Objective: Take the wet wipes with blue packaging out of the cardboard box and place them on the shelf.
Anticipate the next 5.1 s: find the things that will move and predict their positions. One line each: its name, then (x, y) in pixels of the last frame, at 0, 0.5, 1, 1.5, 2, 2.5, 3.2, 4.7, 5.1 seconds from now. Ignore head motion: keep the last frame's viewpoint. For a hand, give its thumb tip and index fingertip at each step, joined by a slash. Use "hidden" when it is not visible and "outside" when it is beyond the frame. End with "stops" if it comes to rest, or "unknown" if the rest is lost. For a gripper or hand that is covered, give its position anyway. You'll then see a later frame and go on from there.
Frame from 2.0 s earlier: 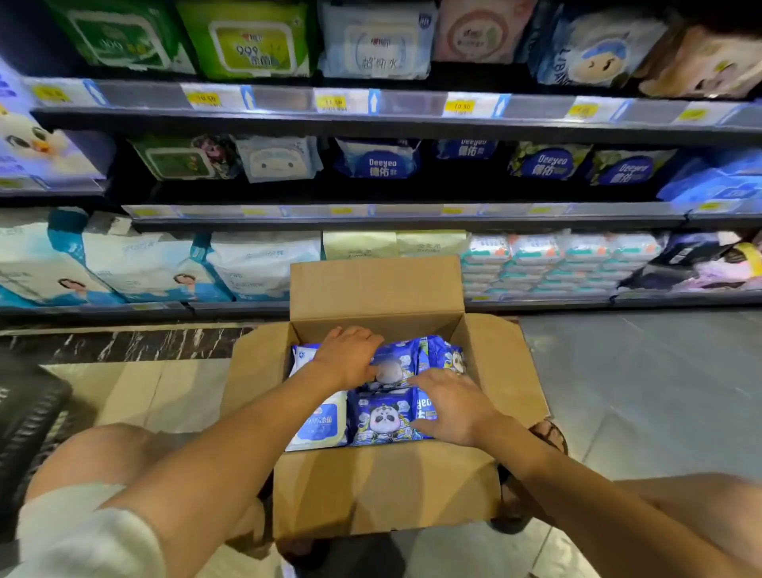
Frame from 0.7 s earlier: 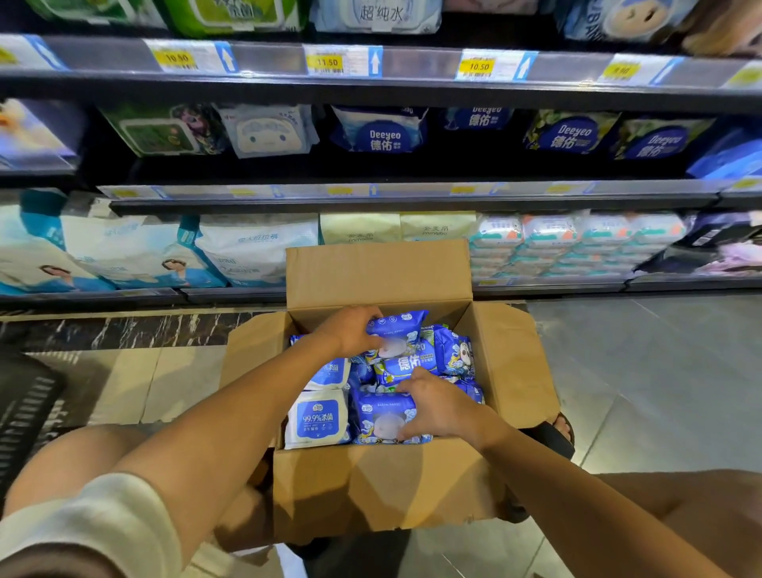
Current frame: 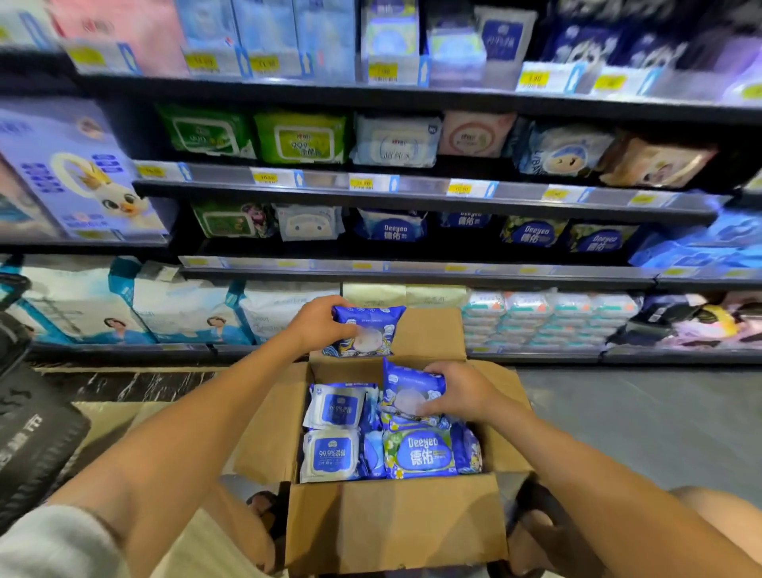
blue panda wet wipes pack: (364, 331) (403, 274) (527, 190) (555, 152) (554, 131) (578, 105) (699, 18) (683, 59) (683, 59)
blue panda wet wipes pack: (413, 393) (487, 306) (643, 212) (754, 28) (664, 50) (659, 54) hidden hidden hidden
left hand: (361, 332)/(352, 316) (397, 275)/(388, 259) (522, 187)/(514, 173) (552, 147)/(543, 132) (553, 127)/(545, 111) (580, 97)/(570, 80) (693, 5)/outside (630, 95)/(640, 32) (546, 221)/(554, 166)
right hand: (417, 413)/(424, 378) (496, 328)/(506, 299) (651, 237)/(661, 207) (750, 60)/outside (678, 69)/(692, 23) (675, 70)/(703, 29) (732, 25)/(755, 3) (679, 115)/(716, 66) (571, 244)/(593, 197)

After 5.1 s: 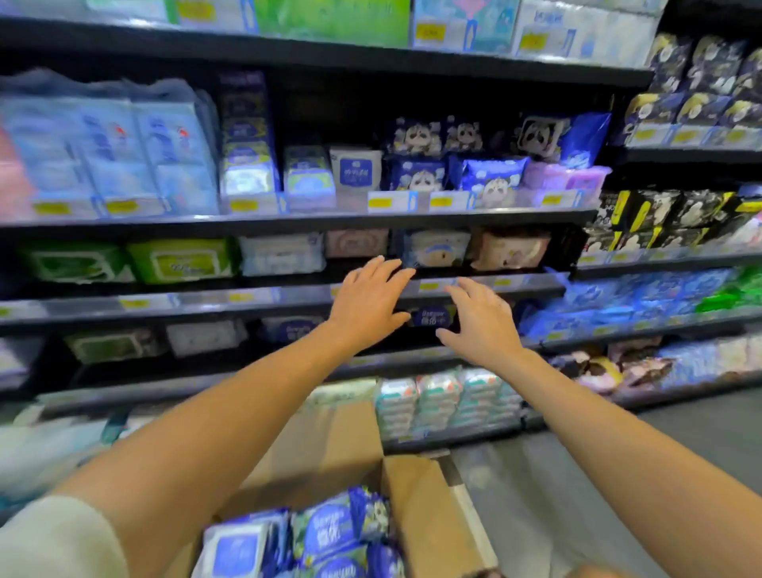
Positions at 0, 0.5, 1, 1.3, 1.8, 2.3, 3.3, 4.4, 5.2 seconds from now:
blue panda wet wipes pack: (371, 515) (371, 515) (371, 515) (369, 511) (368, 511) (317, 510) (268, 508) (335, 312) (347, 277)
blue panda wet wipes pack: (385, 563) (385, 563) (385, 563) (379, 564) (378, 563) (347, 559) outside (429, 240) (417, 173)
left hand: (407, 319)/(405, 270) (343, 475)/(345, 432) (348, 526)/(345, 488) (357, 515)/(343, 496) (371, 511)/(357, 514) (312, 511)/(304, 511) (261, 512)/(259, 505) (323, 315)/(323, 303) (334, 280)/(333, 271)
right hand: (434, 336)/(446, 292) (381, 512)/(386, 465) outside/(380, 531) outside/(379, 543) outside/(380, 549) outside/(355, 543) outside/(360, 547) (435, 250)/(443, 215) (427, 182)/(435, 151)

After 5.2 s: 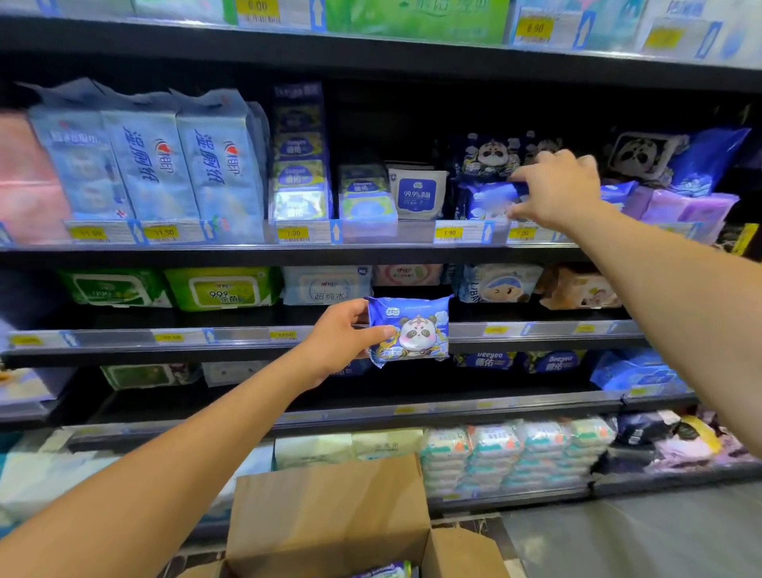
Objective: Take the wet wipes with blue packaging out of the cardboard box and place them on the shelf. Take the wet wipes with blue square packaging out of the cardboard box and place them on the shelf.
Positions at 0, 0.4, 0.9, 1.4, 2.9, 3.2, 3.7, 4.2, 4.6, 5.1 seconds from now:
blue panda wet wipes pack: (410, 329) (421, 304) (502, 206) (517, 185) (514, 212) (513, 209) (518, 214) (518, 214) hidden hidden
left hand: (393, 329)/(390, 316) (407, 301)/(405, 287) (479, 207)/(474, 197) (497, 184)/(491, 171) (493, 206)/(495, 187) (490, 217)/(491, 178) (432, 324)/(442, 264) (299, 543)/(313, 472) outside/(265, 575) outside
right hand: (505, 212)/(516, 176) (519, 204)/(524, 174) (563, 191)/(551, 193) (530, 197)/(556, 174) (541, 206)/(537, 185) (541, 226)/(541, 185) (474, 320)/(488, 264) (370, 542)/(380, 466) outside/(329, 574) outside

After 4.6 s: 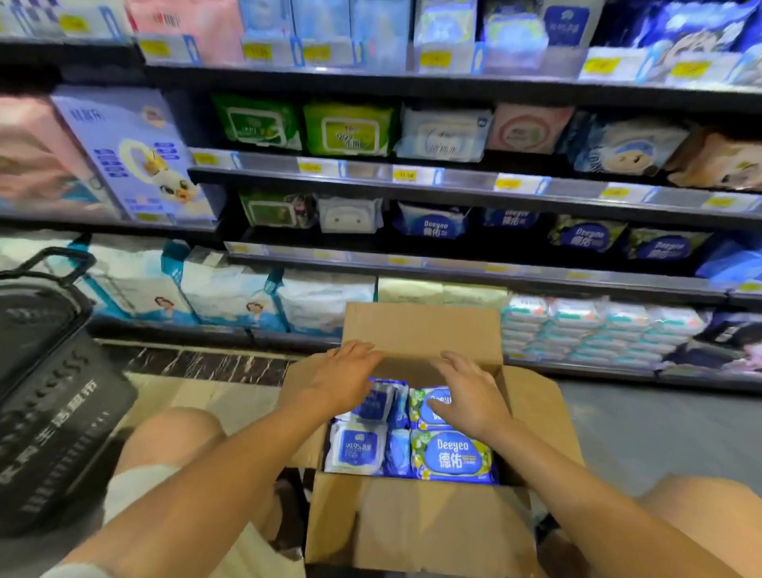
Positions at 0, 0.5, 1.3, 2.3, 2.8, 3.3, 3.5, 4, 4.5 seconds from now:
square white and blue wipes pack: (369, 404) (369, 404) (371, 405) (331, 374) (316, 384) (319, 380) (322, 380) (359, 366) (436, 312)
square white and blue wipes pack: (357, 448) (357, 448) (357, 448) (357, 448) (355, 448) (351, 450) (355, 449) (402, 434) (499, 387)
left hand: (368, 382)/(382, 352) (356, 413)/(366, 377) (370, 411)/(353, 387) (328, 377)/(315, 362) (314, 387)/(301, 372) (317, 382)/(304, 367) (321, 380)/(307, 367) (358, 366)/(346, 351) (430, 314)/(416, 297)
right hand: (429, 403)/(430, 359) (411, 441)/(410, 402) (419, 441)/(421, 402) (371, 453)/(383, 408) (361, 470)/(373, 431) (354, 466)/(361, 430) (361, 460)/(365, 428) (410, 446)/(417, 412) (507, 401)/(509, 364)

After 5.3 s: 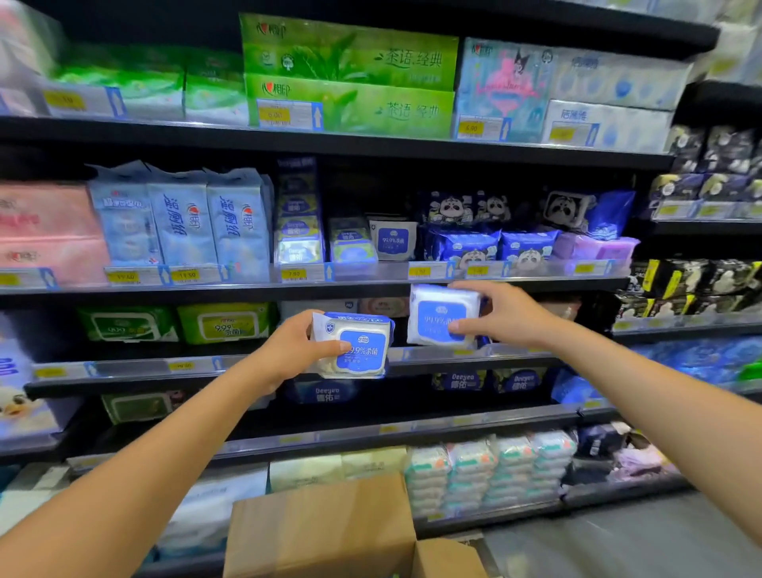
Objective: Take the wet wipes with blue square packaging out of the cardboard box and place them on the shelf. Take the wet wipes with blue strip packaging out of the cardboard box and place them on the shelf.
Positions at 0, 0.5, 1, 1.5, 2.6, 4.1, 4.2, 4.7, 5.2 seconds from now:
square white and blue wipes pack: (354, 346) (350, 311) (347, 315) (349, 313) (409, 220) (408, 253) stops
square white and blue wipes pack: (443, 316) (410, 224) (400, 248) (396, 245) (401, 252) hidden hidden hidden hidden
left hand: (350, 344)/(339, 328) (344, 310)/(333, 297) (339, 314)/(332, 302) (341, 313)/(334, 298) (405, 217)/(388, 203) (396, 255)/(390, 224) (397, 256)/(390, 220) (367, 387)/(362, 337) outside/(318, 525)
right hand: (451, 327)/(450, 286) (416, 240)/(417, 201) (406, 259)/(409, 227) (404, 254)/(403, 222) (424, 234)/(431, 199) (420, 255)/(427, 224) (418, 260)/(426, 225) (391, 395)/(397, 348) outside/(372, 523)

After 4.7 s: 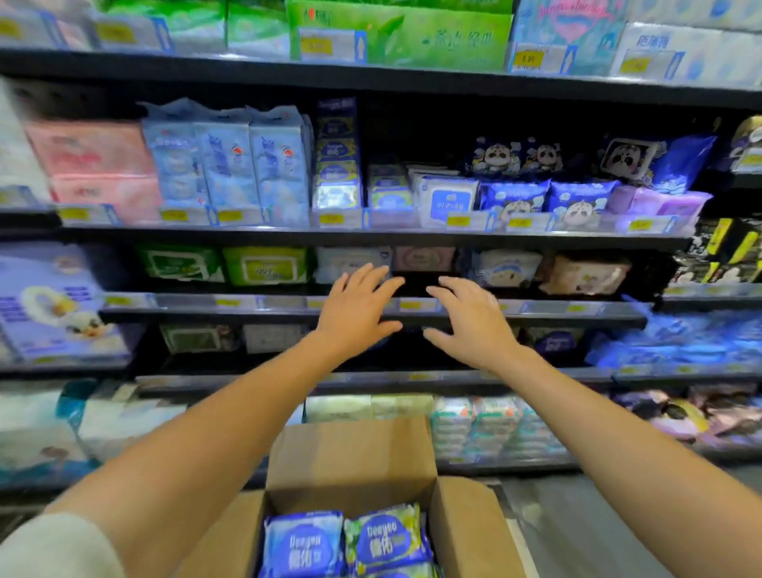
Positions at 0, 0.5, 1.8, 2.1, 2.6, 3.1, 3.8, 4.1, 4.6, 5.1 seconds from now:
blue floral Deeyeo wipes pack: (402, 573) (402, 573) outside outside (382, 574) (337, 566) (304, 556) stops
left hand: (400, 329)/(397, 281) (350, 500)/(350, 448) outside/(351, 559) (366, 577)/(347, 547) (371, 566)/(364, 569) (328, 561)/(308, 553) (294, 558)/(289, 561) (294, 558)/(288, 562) (296, 558)/(287, 561) (300, 555)/(284, 546)
right hand: (423, 338)/(431, 295) (394, 507)/(399, 451) outside/(395, 563) outside/(404, 553) outside/(393, 531) (407, 527)/(416, 502) (392, 528)/(423, 514) (377, 531)/(411, 541) (370, 546)/(413, 515) (381, 552)/(419, 520)

